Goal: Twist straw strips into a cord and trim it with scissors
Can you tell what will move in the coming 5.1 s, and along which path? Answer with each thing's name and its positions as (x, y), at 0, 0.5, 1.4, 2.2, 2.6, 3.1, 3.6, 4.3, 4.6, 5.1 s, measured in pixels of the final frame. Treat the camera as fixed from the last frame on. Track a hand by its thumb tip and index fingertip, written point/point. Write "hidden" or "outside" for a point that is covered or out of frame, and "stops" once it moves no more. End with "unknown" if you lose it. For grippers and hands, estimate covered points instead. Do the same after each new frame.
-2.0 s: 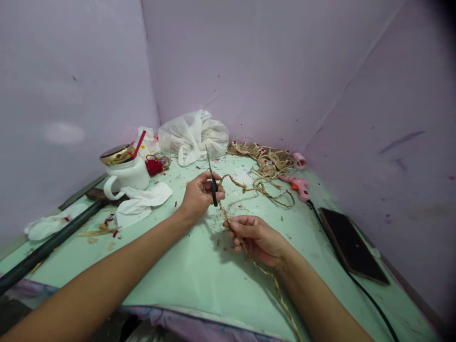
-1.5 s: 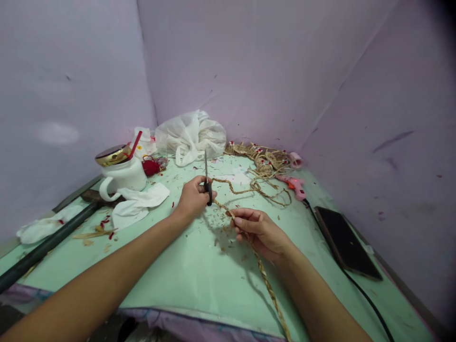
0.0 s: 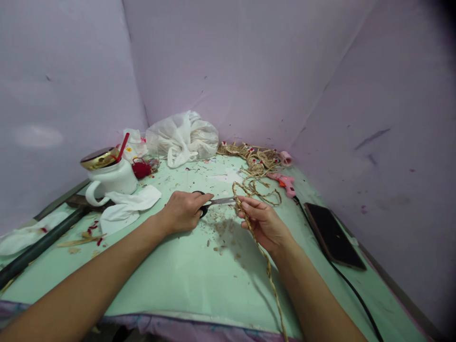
black-handled scissors: (214, 201) (215, 200) (216, 205) (216, 210) (216, 210) (218, 208) (218, 210) (214, 197) (217, 202) (215, 202)
twisted straw cord: (241, 206) (240, 205) (242, 206) (238, 213) (237, 213) (238, 211) (233, 213) (234, 206) stops
left hand: (197, 209)/(212, 198) (197, 208)/(211, 201) (200, 214)/(214, 201) (200, 220)/(214, 206) (198, 219)/(214, 208) (200, 218)/(213, 213) (201, 221)/(215, 206) (204, 211)/(213, 201) (203, 216)/(216, 198) (199, 214)/(214, 198)
right hand: (240, 205)/(238, 199) (240, 205)/(239, 198) (239, 205)/(238, 203) (232, 215)/(231, 211) (233, 216)/(231, 213) (234, 212)/(235, 210) (228, 216)/(227, 212) (232, 208)/(227, 200) (233, 208)/(228, 193) (230, 213)/(222, 209)

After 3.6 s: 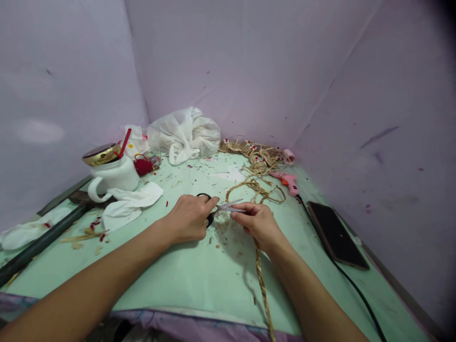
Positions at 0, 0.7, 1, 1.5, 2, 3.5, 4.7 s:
black-handled scissors: (220, 207) (216, 194) (219, 199) (217, 199) (214, 192) (214, 191) (222, 204)
twisted straw cord: (235, 211) (236, 203) (236, 201) (235, 203) (240, 206) (237, 203) (238, 210)
left hand: (202, 219)/(217, 204) (206, 208)/(215, 198) (205, 214)/(218, 196) (201, 211)/(216, 195) (203, 206)/(214, 197) (206, 207)/(215, 200) (206, 215)/(221, 199)
right hand: (230, 214)/(229, 210) (235, 206)/(229, 197) (235, 206)/(230, 191) (233, 210)/(225, 207) (240, 212)/(233, 198) (236, 201)/(227, 199) (234, 214)/(231, 207)

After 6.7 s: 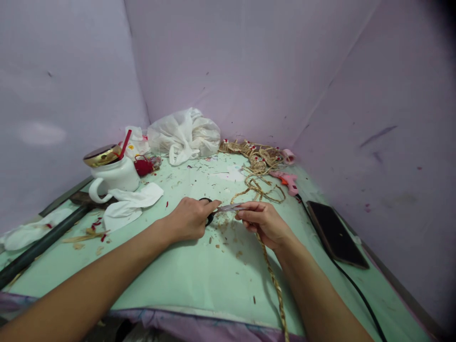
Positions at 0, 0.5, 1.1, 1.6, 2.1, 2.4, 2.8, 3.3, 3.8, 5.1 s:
black-handled scissors: (220, 209) (219, 192) (182, 174) (185, 173) (186, 173) (188, 173) (188, 173) (186, 172) (186, 173) (221, 201)
twisted straw cord: (238, 211) (223, 221) (223, 212) (225, 211) (224, 212) (222, 215) (221, 217) (222, 215) (223, 216) (235, 204)
left hand: (203, 218)/(220, 206) (226, 204)/(224, 195) (194, 181)/(186, 171) (197, 179)/(189, 170) (198, 181)/(192, 172) (200, 183)/(194, 172) (200, 182)/(193, 172) (198, 182)/(192, 172) (198, 181)/(192, 171) (206, 214)/(219, 196)
right hand: (238, 216)/(237, 212) (224, 226)/(224, 221) (223, 217)/(224, 215) (226, 214)/(227, 214) (228, 216)/(227, 216) (223, 220)/(222, 217) (224, 220)/(226, 221) (224, 218)/(228, 217) (224, 223)/(222, 211) (234, 208)/(233, 202)

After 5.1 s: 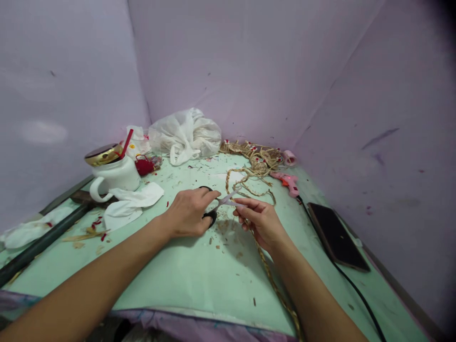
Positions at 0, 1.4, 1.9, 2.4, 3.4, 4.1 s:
black-handled scissors: (221, 201) (220, 207) (207, 187) (205, 185) (216, 192) (218, 193)
twisted straw cord: (235, 204) (237, 212) (232, 211) (222, 217) (222, 215) (224, 213)
left hand: (206, 214)/(219, 197) (203, 218)/(218, 207) (219, 199)/(213, 188) (216, 196)/(211, 185) (225, 208)/(221, 194) (228, 212)/(223, 197)
right hand: (234, 209)/(233, 203) (235, 209)/(235, 207) (231, 211)/(230, 208) (223, 217)/(222, 217) (233, 204)/(232, 203) (231, 206)/(233, 208)

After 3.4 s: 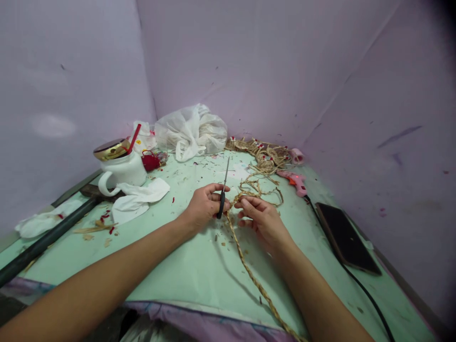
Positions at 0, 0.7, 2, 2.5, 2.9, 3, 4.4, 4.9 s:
black-handled scissors: (224, 189) (225, 191) (232, 208) (229, 192) (223, 185) (226, 185) (224, 194) (224, 195)
twisted straw cord: (229, 213) (232, 211) (243, 209) (234, 208) (227, 217) (228, 216) (251, 199) (249, 196)
left hand: (233, 206)/(229, 192) (236, 209)/(230, 194) (220, 222)/(231, 218) (237, 209)/(232, 195) (225, 201)/(221, 184) (224, 200)/(222, 184) (206, 202)/(221, 191) (208, 204)/(222, 190)
right hand: (241, 201)/(239, 200) (239, 203)/(240, 206) (253, 196)/(254, 198) (240, 203)/(240, 205) (227, 221)/(226, 217) (230, 219)/(228, 215) (251, 202)/(248, 195) (251, 202)/(246, 193)

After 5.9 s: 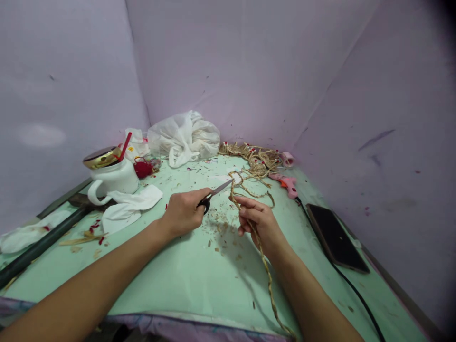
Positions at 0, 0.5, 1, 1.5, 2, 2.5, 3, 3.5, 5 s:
black-handled scissors: (212, 194) (217, 199) (217, 201) (215, 202) (215, 197) (210, 187) (208, 186) (221, 204) (219, 196)
twisted straw cord: (238, 205) (235, 206) (233, 210) (231, 211) (233, 210) (216, 222) (218, 213) (240, 204) (238, 200)
left hand: (200, 206)/(213, 197) (203, 213)/(216, 194) (202, 213)/(217, 196) (197, 212)/(213, 197) (201, 211)/(216, 192) (215, 198)/(216, 188) (221, 199)/(212, 188) (207, 216)/(220, 197) (206, 213)/(218, 196)
right hand: (241, 212)/(232, 199) (242, 221)/(227, 198) (241, 225)/(224, 198) (239, 226)/(223, 205) (240, 225)/(227, 195) (231, 239)/(210, 229) (220, 219)/(221, 215) (238, 208)/(237, 201) (242, 200)/(235, 200)

